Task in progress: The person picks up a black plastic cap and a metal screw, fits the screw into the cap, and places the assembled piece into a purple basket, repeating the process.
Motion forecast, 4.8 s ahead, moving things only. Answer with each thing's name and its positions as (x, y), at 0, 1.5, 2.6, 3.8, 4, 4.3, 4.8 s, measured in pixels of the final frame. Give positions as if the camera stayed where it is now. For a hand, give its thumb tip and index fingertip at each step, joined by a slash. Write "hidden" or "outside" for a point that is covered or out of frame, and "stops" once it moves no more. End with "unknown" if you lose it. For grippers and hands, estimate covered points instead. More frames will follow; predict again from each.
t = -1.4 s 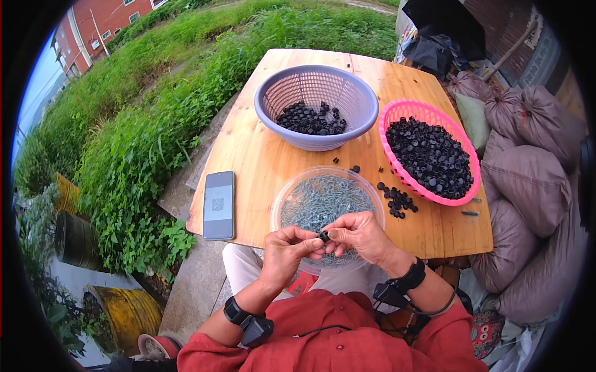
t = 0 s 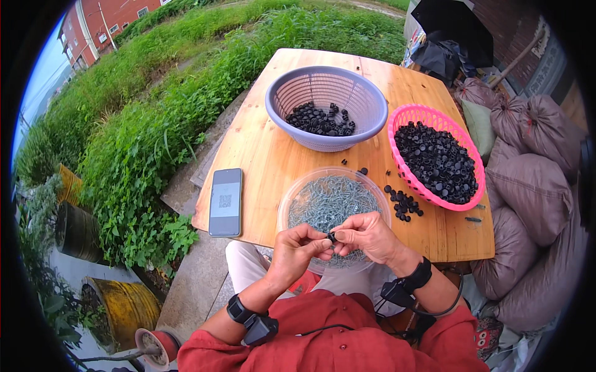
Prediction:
black plastic cap: (332, 237) (338, 241) (352, 243) (340, 223) (342, 230) (346, 240) (352, 239)
left hand: (328, 239)/(326, 240) (336, 245)/(331, 235) (349, 249)/(356, 235) (336, 227)/(346, 217) (338, 234)/(342, 219) (338, 244)/(345, 233) (345, 245)/(352, 232)
right hand: (340, 232)/(334, 234) (344, 243)/(335, 239) (361, 243)/(347, 243) (377, 229)/(360, 231) (361, 235)/(353, 223) (351, 246)/(346, 229) (353, 241)/(352, 243)

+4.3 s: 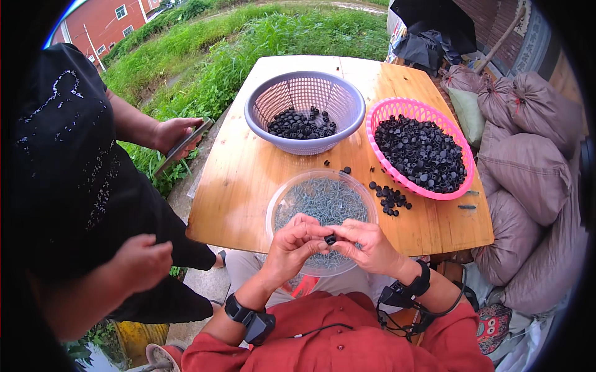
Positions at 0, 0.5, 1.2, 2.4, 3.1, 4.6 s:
left hand: (324, 244)/(329, 233) (330, 244)/(335, 231) (327, 243)/(330, 233) (336, 242)/(336, 229) (335, 241)/(338, 231) (337, 253)/(338, 244)
right hand: (336, 245)/(330, 228) (338, 240)/(337, 242) (337, 243)/(336, 230) (342, 236)/(336, 238) (346, 244)/(344, 237) (344, 254)/(346, 245)

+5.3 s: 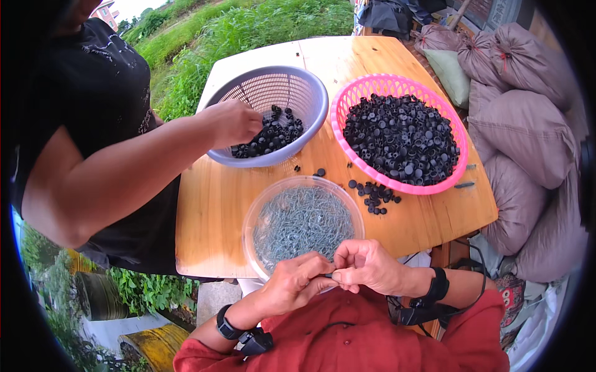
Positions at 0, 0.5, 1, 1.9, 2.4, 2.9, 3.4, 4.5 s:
black plastic cap: (330, 275) (289, 260) (286, 251) (312, 245) (313, 243) (322, 246) (322, 247) (315, 250)
thin metal pin: hidden (304, 252) (294, 256) (318, 248) hidden hidden hidden hidden
left hand: (331, 283)/(330, 270) (285, 268)/(288, 253) (277, 256)/(282, 242) (303, 249)/(309, 234) (306, 246)/(311, 233) (314, 252)/(319, 238) (315, 253)/(319, 241) (304, 251)/(310, 239)
right hand: (335, 275)/(336, 268) (312, 254)/(312, 249) (305, 261)/(305, 252) (327, 252)/(324, 245) (327, 250)/(321, 245) (333, 250)/(329, 241) (332, 252)/(328, 242) (330, 254)/(323, 246)

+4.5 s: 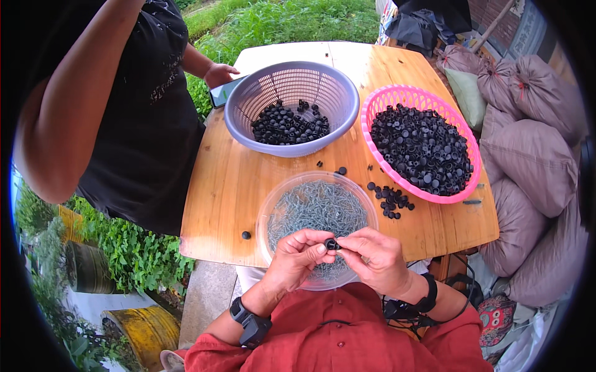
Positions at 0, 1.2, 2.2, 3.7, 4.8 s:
black plastic cap: (332, 245) (329, 246) (329, 252) (324, 254) (294, 193)
left hand: (320, 246)/(327, 234) (319, 248)/(325, 237) (320, 255)/(325, 245) (318, 259)/(320, 248) (291, 198)/(293, 186)
right hand: (346, 250)/(342, 241) (336, 249)/(332, 236) (335, 258)/(329, 240) (328, 258)/(317, 246) (332, 227)/(324, 210)

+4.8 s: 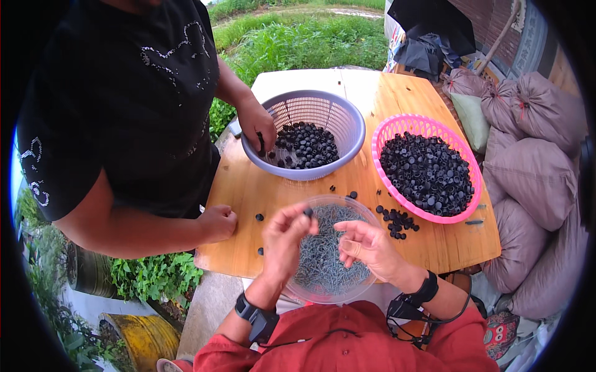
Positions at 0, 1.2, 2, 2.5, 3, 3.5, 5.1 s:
black plastic cap: (261, 251) (261, 251) (373, 255) (404, 249) (388, 264) (365, 283) (364, 271)
black plastic cap: (260, 217) (260, 217) (391, 234) (417, 250) (407, 250) stops
left hand: (306, 218)/(308, 206) (265, 257)/(260, 244) (370, 263)/(374, 250) (402, 253)/(403, 238) (378, 281)/(385, 274) (359, 290)/(366, 280) (357, 278)/(357, 273)
right hand: (343, 244)/(336, 229) (284, 229)/(278, 221) (391, 240)/(393, 228) (421, 253)/(419, 247) (389, 276)/(387, 271) (371, 287)/(372, 283) (370, 274)/(369, 266)

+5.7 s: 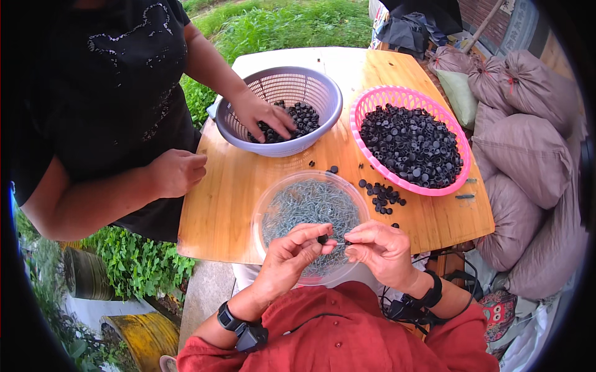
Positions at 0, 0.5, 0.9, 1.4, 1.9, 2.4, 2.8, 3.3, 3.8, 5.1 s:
thin metal pin: (346, 243) (329, 247) hidden hidden hidden hidden hidden hidden hidden hidden
left hand: (321, 247)/(331, 229) (317, 252)/(323, 233) stops
right hand: (350, 249)/(348, 240) (339, 251)/(336, 244) (334, 251)/(332, 244) (331, 251)/(330, 244) (331, 245)/(331, 238) (334, 248)/(331, 243) (332, 245)/(331, 239) (330, 241)/(334, 236) (329, 240)/(330, 241) (327, 242)/(322, 238)

